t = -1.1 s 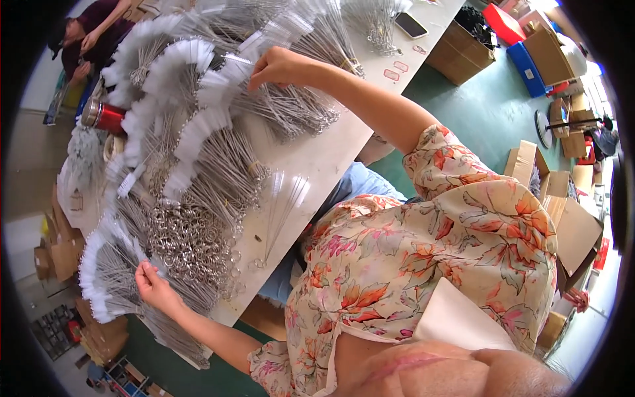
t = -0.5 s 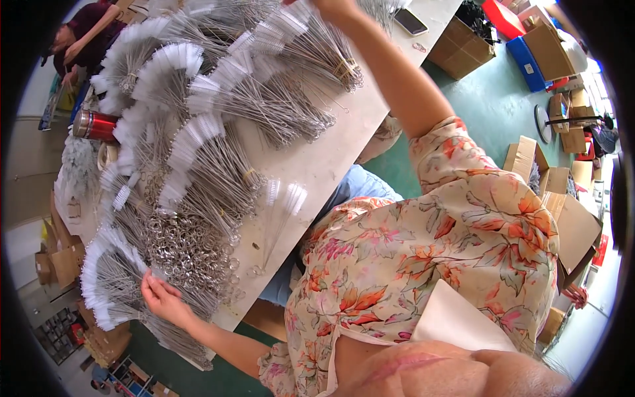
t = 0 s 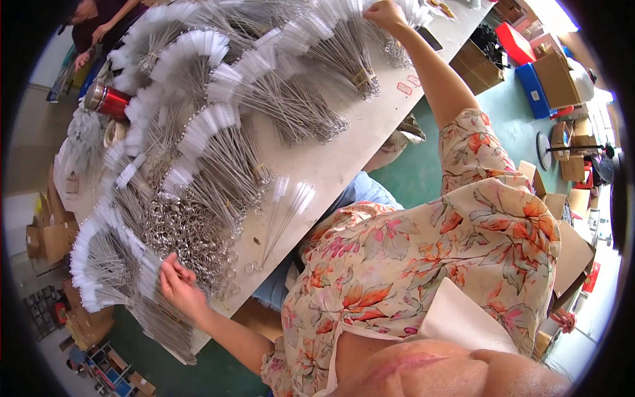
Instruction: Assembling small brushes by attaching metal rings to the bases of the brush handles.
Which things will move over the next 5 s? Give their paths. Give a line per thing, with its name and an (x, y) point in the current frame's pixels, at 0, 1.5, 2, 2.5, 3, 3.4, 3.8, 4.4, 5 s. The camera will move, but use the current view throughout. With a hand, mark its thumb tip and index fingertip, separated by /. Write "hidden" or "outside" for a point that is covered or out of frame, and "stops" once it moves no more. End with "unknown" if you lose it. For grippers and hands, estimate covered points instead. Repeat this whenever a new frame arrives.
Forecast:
bunch of long white-bristled wire brushes: (285, 216) (285, 216) (285, 216) (283, 201) (267, 233) (246, 249) (231, 254) stops
bunch of small white-bristled wire brushes: (365, 14) (243, 241) (311, 226) (335, 154) (269, 229) (234, 244) (217, 257) (217, 257) (211, 260)
metal split ring: hidden (234, 248) (247, 250) (255, 251) (236, 264) (223, 260) (209, 254) (205, 258) (200, 256)
left hand: (163, 265)/(171, 255) (254, 259)/(225, 230) (321, 234)/(301, 227) (261, 253)/(256, 257) (229, 267)/(224, 257) (228, 266)/(208, 254) (215, 264)/(193, 256) (199, 258)/(200, 250) (196, 261)/(198, 252)
right hand: (367, 11)/(373, 10) (243, 241)/(252, 241) (311, 223)/(323, 230) (308, 185)/(304, 183) (259, 260)/(256, 257) (236, 250)/(236, 253) (211, 256)/(213, 255) (220, 253)/(223, 251) (207, 257)/(210, 257)

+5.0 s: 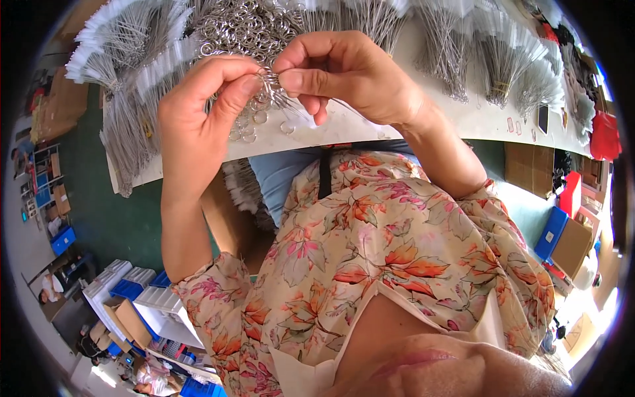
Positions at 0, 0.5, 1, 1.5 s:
bunch of long white-bristled wire brushes: (296, 101) (280, 123) (257, 123) (259, 110)
bunch of small white-bristled wire brushes: (280, 89) (254, 77) (271, 65) (270, 73)
metal split ring: (262, 76) (238, 23) hidden hidden
left hand: (254, 78)/(262, 72) (192, 45)/(215, 32) (237, 101)/(244, 96) (249, 108)/(250, 92)
right hand: (283, 82)/(278, 86) (251, 57)/(247, 54) (242, 27)/(238, 34) (237, 51)/(237, 48)

